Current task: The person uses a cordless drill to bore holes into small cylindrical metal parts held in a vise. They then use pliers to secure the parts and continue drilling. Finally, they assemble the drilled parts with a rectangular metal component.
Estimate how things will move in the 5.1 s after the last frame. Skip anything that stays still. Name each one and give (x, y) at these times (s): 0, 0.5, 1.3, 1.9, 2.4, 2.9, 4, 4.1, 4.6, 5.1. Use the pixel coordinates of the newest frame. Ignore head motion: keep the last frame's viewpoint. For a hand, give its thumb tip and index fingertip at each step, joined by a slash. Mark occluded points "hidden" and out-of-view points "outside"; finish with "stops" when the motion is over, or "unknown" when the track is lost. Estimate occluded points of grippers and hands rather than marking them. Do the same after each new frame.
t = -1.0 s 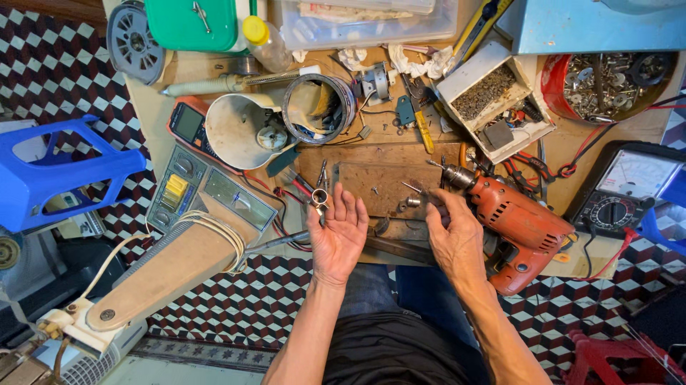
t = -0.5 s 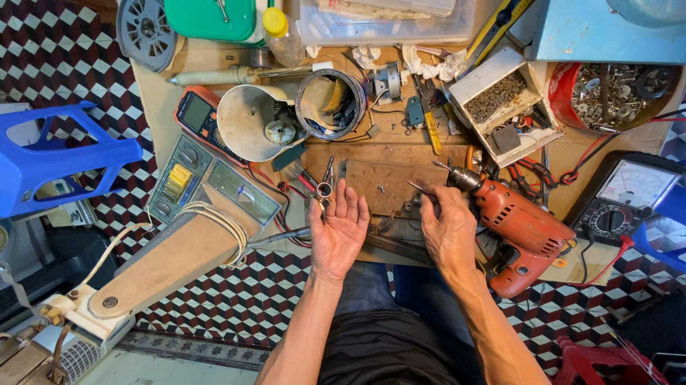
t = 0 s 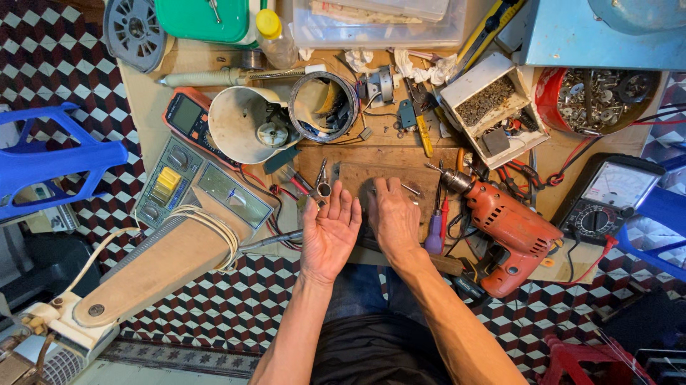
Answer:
small rectangular metal component: (380, 214) (379, 204) (399, 207) (420, 215) (430, 223) (444, 226) (436, 229) (452, 229) (452, 253) (435, 263)
left hand: (312, 201)/(324, 194) (383, 214)/(382, 188) (396, 220)/(399, 190) (423, 227)/(428, 201) (437, 236)/(436, 209) (446, 235)/(445, 212) (432, 239)/(443, 210) (435, 244)/(439, 210) (420, 244)/(429, 239) (412, 244)/(423, 244)
right hand: (371, 196)/(376, 187) (427, 210)/(425, 203) (419, 207)/(417, 203) (446, 211)/(438, 204) (455, 218)/(446, 210) (467, 224)/(456, 213) (453, 251)/(450, 230) (461, 246)/(459, 225) (445, 277)/(443, 255) (447, 286)/(447, 276)

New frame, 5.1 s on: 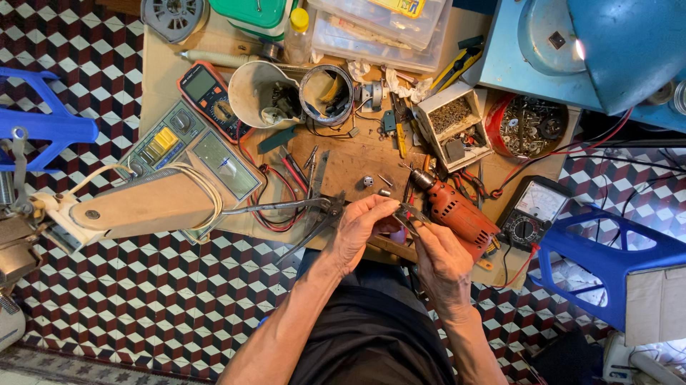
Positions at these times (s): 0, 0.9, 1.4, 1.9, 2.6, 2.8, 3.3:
small rectangular metal component: (408, 216) (338, 214) (348, 197) (358, 193) stops
purple-handled screwdriver: (400, 230) (403, 211) (444, 234) (401, 238) stops
left hand: (390, 203)/(398, 209) (324, 210)/(329, 202) (336, 188)/(344, 188) (340, 188)/(349, 187) stops
right hand: (417, 233)/(418, 221) (395, 221)/(410, 227) (446, 259)/(452, 245) (411, 259)/(414, 241) (409, 255)/(412, 238) stops

